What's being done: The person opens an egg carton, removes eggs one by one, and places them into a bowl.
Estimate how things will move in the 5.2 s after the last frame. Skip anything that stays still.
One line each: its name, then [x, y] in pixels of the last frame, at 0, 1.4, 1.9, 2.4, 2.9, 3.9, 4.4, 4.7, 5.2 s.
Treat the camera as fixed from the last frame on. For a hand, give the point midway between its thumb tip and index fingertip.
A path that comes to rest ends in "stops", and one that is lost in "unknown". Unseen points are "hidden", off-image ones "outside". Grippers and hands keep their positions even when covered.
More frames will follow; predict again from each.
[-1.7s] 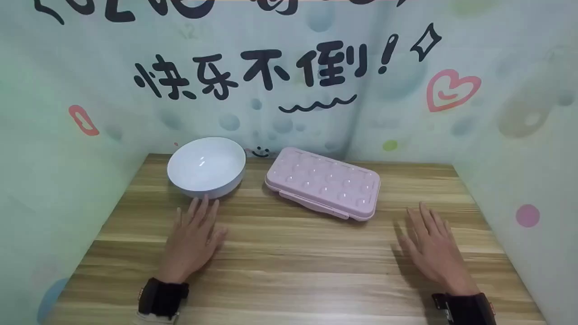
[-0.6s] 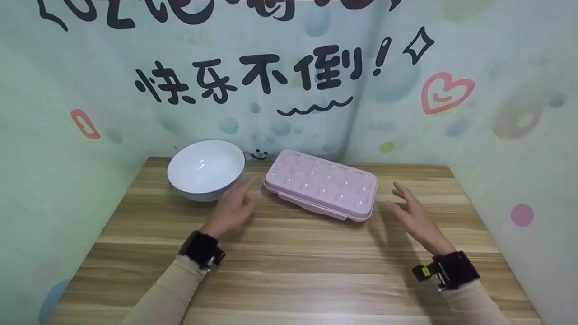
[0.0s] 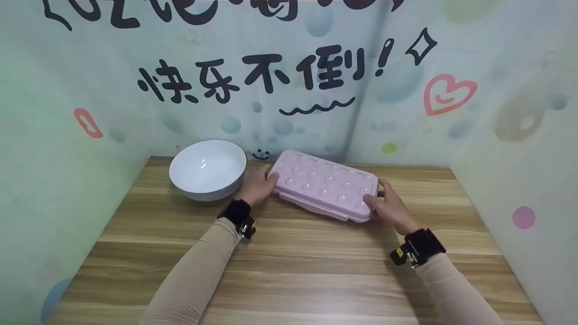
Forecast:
pink plastic egg carton: [323, 185] [341, 191] [350, 194] [358, 196] [361, 195] stops
left hand: [273, 163] [289, 184] [300, 190] [307, 193] [310, 191] [311, 189] [261, 165] [212, 157] [169, 168]
right hand: [369, 181] [388, 178] [398, 179] [405, 181] [408, 179] [409, 177] [392, 173] [363, 180] [337, 183]

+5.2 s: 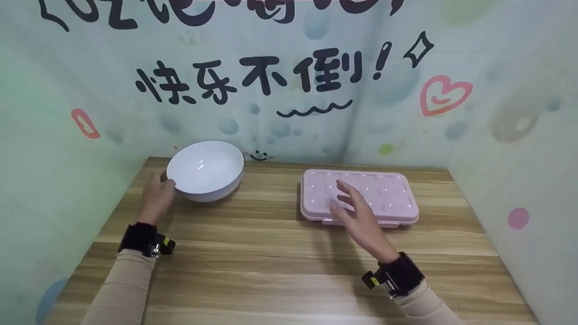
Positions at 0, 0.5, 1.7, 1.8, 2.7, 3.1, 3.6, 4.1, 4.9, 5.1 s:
white bowl: [205, 171] [213, 174] [246, 197] stops
left hand: [166, 168] [179, 172] [208, 190] [206, 191] [258, 186] [322, 209] [330, 204] [334, 198] stops
right hand: [332, 186] [321, 176] [280, 192] [280, 194] [328, 185] [360, 195] [370, 207] [372, 202] stops

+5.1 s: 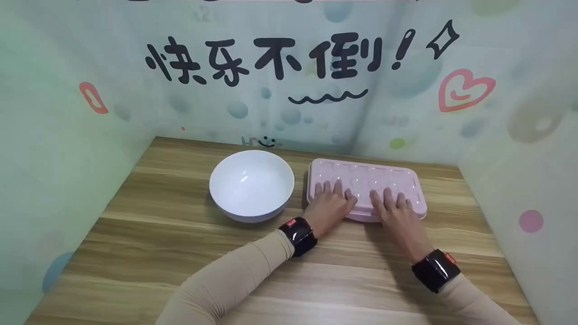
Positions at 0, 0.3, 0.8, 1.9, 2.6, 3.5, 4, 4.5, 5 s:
pink plastic egg carton: [366, 190] [365, 189] [366, 189] [366, 189] [367, 187] [368, 177] [368, 171] [366, 166] [365, 166]
left hand: [344, 189] [344, 189] [344, 189] [337, 195] [312, 182] [317, 192] stops
right hand: [380, 194] [380, 194] [379, 195] [373, 194] [394, 175] [415, 134] [417, 120] [413, 112] [409, 111]

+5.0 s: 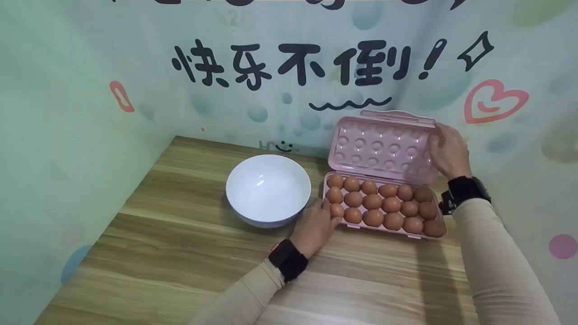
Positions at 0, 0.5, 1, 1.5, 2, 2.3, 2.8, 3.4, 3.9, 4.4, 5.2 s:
brown egg: [337, 210] [337, 210] [337, 210] [337, 210] [337, 210] [337, 210] [337, 210] [337, 210] [332, 211] [333, 211] [330, 191]
left hand: [333, 203] [333, 203] [333, 204] [332, 204] [338, 200] [328, 189] [297, 182] [293, 178] [293, 179] [293, 179] [316, 182]
right hand: [434, 122] [432, 122] [432, 122] [435, 127] [431, 147] [412, 172] [389, 198] [341, 197] [331, 201] [332, 201] [332, 180]

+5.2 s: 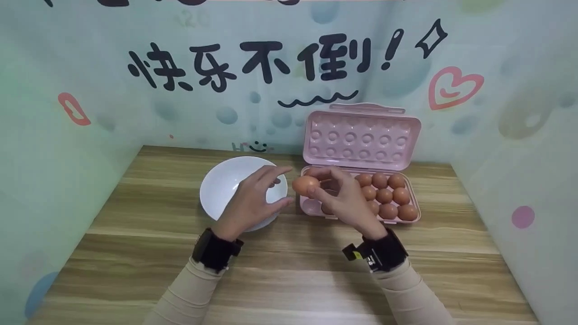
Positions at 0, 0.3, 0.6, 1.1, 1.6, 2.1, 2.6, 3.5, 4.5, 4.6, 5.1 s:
brown egg: [305, 186] [301, 190] [299, 192] [275, 182] [249, 178] [236, 193] [234, 199] [242, 205] stops
left hand: [291, 178] [298, 183] [300, 187] [277, 176] [251, 176] [238, 187] [234, 191] [240, 187] [298, 188] stops
right hand: [307, 174] [303, 180] [302, 183] [310, 176] [325, 178] [328, 178] [328, 180] [329, 182] [329, 185] [329, 186] [326, 198]

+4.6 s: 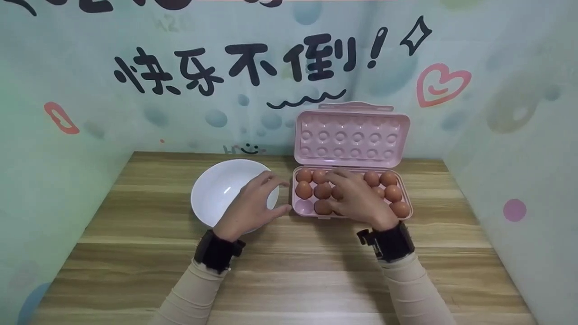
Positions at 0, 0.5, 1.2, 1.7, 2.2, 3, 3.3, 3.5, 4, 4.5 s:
brown egg: [322, 207] [322, 207] [320, 207] [322, 203] [317, 184] [301, 191] [298, 193] [296, 192] [266, 184] [254, 195]
left hand: [288, 190] [285, 189] [284, 189] [282, 186] [285, 180] [298, 185] [300, 186] [297, 185] [269, 179] [255, 192]
right hand: [319, 187] [316, 199] [317, 199] [318, 194] [311, 174] [301, 180] [300, 183] [298, 183] [314, 175] [327, 172]

